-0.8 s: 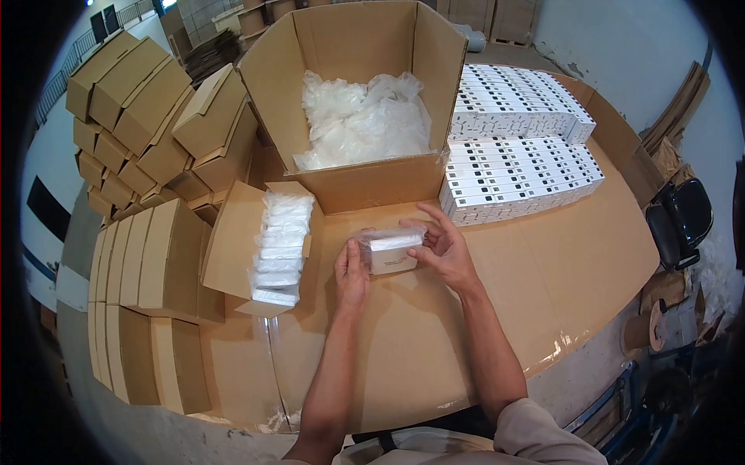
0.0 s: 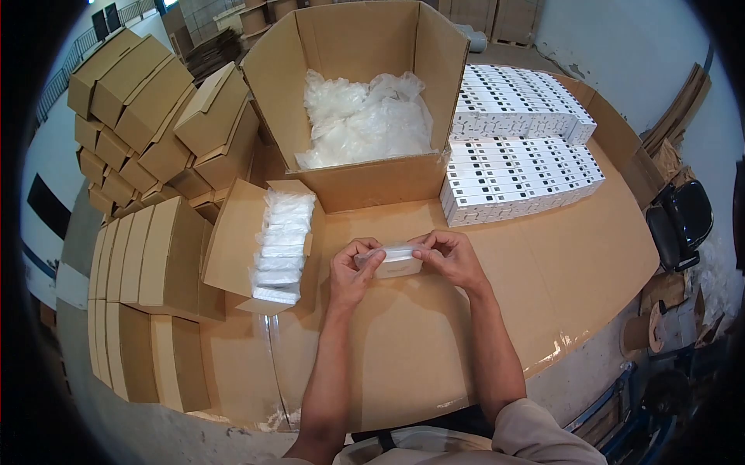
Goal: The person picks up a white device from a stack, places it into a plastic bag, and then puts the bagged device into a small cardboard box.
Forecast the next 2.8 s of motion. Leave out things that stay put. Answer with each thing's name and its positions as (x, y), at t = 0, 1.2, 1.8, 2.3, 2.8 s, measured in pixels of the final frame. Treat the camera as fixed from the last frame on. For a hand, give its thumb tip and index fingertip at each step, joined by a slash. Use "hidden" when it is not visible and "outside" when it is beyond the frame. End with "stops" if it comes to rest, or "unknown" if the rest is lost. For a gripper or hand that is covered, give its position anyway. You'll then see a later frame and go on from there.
left hand: (382, 253)/(376, 256) (381, 248)/(372, 255) (382, 248)/(372, 254) (379, 248)/(361, 233) (391, 263)/(389, 254)
right hand: (413, 253)/(418, 256) (420, 269)/(408, 257) (416, 263)/(405, 247) (413, 263)/(410, 251) (414, 264)/(410, 253)

